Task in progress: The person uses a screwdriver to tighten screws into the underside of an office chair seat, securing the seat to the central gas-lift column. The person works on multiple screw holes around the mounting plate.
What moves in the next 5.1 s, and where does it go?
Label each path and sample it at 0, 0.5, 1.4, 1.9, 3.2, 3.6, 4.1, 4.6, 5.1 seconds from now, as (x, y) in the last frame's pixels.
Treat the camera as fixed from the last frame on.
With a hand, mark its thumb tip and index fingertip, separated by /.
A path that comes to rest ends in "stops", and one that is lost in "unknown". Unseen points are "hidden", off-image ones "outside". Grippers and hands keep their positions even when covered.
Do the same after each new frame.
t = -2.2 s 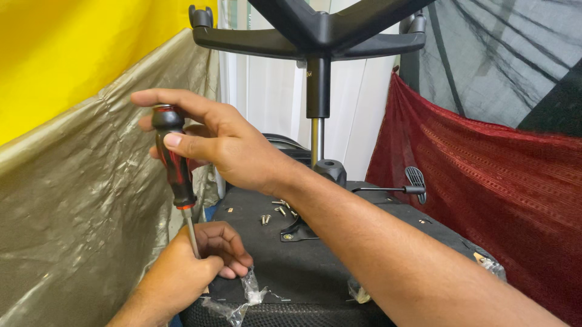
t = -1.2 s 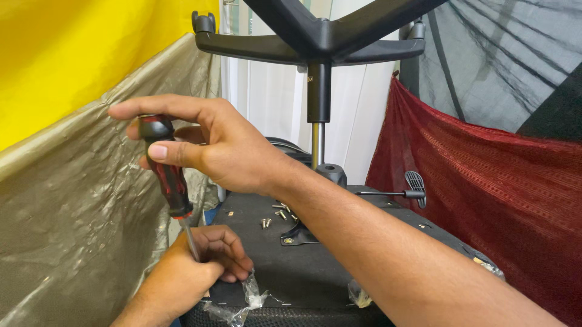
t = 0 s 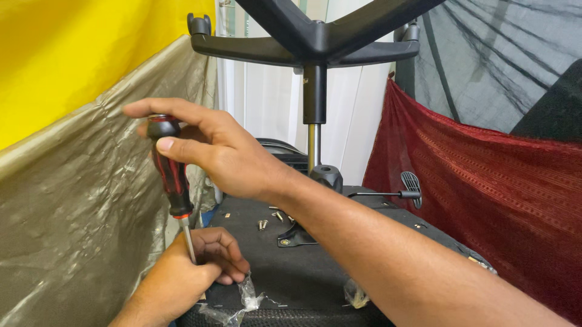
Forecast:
black and red screwdriver: (176, 189) (185, 188) (184, 188) (187, 191) (180, 192) (184, 190) (190, 191) (187, 190) (195, 189)
right hand: (152, 147)/(131, 110) (146, 146)/(155, 110) (161, 139)/(138, 108) (154, 145)/(154, 137) (158, 163)/(142, 127) (169, 141)/(147, 113) (157, 158)/(157, 120) (178, 151)/(152, 110) (184, 142)/(175, 119)

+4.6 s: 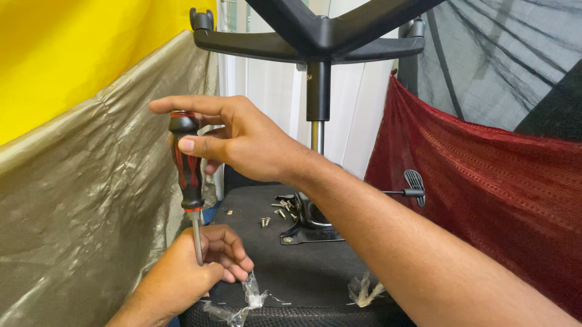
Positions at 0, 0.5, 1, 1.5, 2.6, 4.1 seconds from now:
right hand: (182, 146)/(155, 105) (188, 138)/(179, 114) (157, 153)/(161, 128) (191, 128)/(166, 101) (156, 156)/(143, 116) (172, 146)/(149, 106)

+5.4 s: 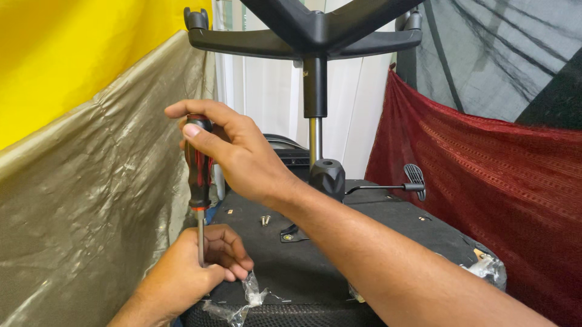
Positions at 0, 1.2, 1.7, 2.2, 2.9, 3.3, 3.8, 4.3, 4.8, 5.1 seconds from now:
left hand: (222, 272)/(238, 262) (222, 271)/(240, 260) (223, 274)/(239, 260) (220, 269)/(237, 245) (225, 272)/(239, 246) (226, 272)/(240, 247) (224, 271)/(240, 246) (223, 273)/(239, 245) stops
right hand: (179, 128)/(165, 114) (185, 155)/(154, 114) (177, 146)/(180, 130) (181, 144)/(155, 115) (174, 141)/(143, 114) (171, 147)/(172, 122) (184, 158)/(157, 110) (175, 152)/(168, 123) (165, 155)/(166, 121) (180, 145)/(160, 115)

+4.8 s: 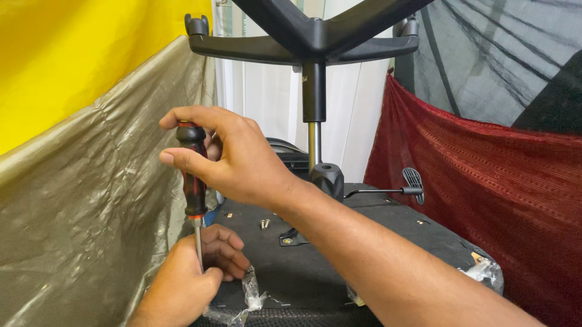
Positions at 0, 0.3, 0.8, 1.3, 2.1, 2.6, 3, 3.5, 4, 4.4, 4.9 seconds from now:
right hand: (165, 160)/(165, 126) (179, 149)/(160, 119) (173, 160)/(156, 121) (195, 150)/(160, 111) (190, 158)/(158, 114) (179, 168)/(162, 122) (202, 163)/(167, 113) (208, 157)/(181, 107) (189, 168)/(167, 126) (189, 162)/(161, 116) (192, 171)/(181, 128)

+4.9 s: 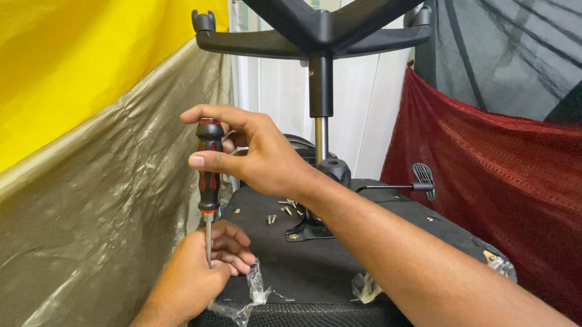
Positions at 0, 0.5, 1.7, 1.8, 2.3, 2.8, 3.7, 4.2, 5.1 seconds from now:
black and red screwdriver: (209, 191) (214, 189) (198, 189) (200, 190) (195, 190) (199, 189) (203, 189) (199, 191) (190, 190)
left hand: (221, 269)/(245, 241) (221, 265)/(243, 244) (223, 269)/(242, 242) (222, 269)/(240, 244) (221, 271)/(242, 237) (220, 265)/(234, 207) (223, 261)/(238, 214) (223, 265)/(236, 213) (220, 264)/(240, 225)
right hand: (197, 165)/(186, 123) (208, 151)/(193, 112) (187, 151)/(162, 117) (178, 154)/(165, 123) (186, 149)/(162, 114) (197, 145)/(169, 109) (191, 156)/(171, 111) (186, 143)/(171, 110) (183, 163)/(159, 114)

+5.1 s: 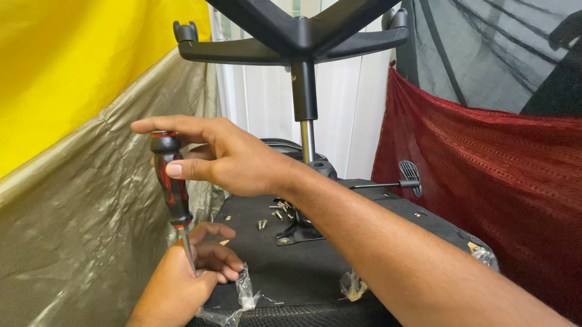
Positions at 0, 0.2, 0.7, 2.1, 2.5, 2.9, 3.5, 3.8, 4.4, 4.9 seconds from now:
black and red screwdriver: (177, 203) (178, 203) (177, 201) (186, 202) (185, 201) (187, 202) (184, 202) (186, 203) (182, 204) (202, 205)
right hand: (167, 176)/(139, 128) (162, 178)/(139, 132) (173, 163)/(141, 125) (160, 179)/(142, 134) (166, 139)/(139, 120) (167, 155)/(147, 126) (177, 164)/(145, 128) (160, 173)/(151, 136) (168, 168)/(143, 134) (172, 166)/(182, 136)

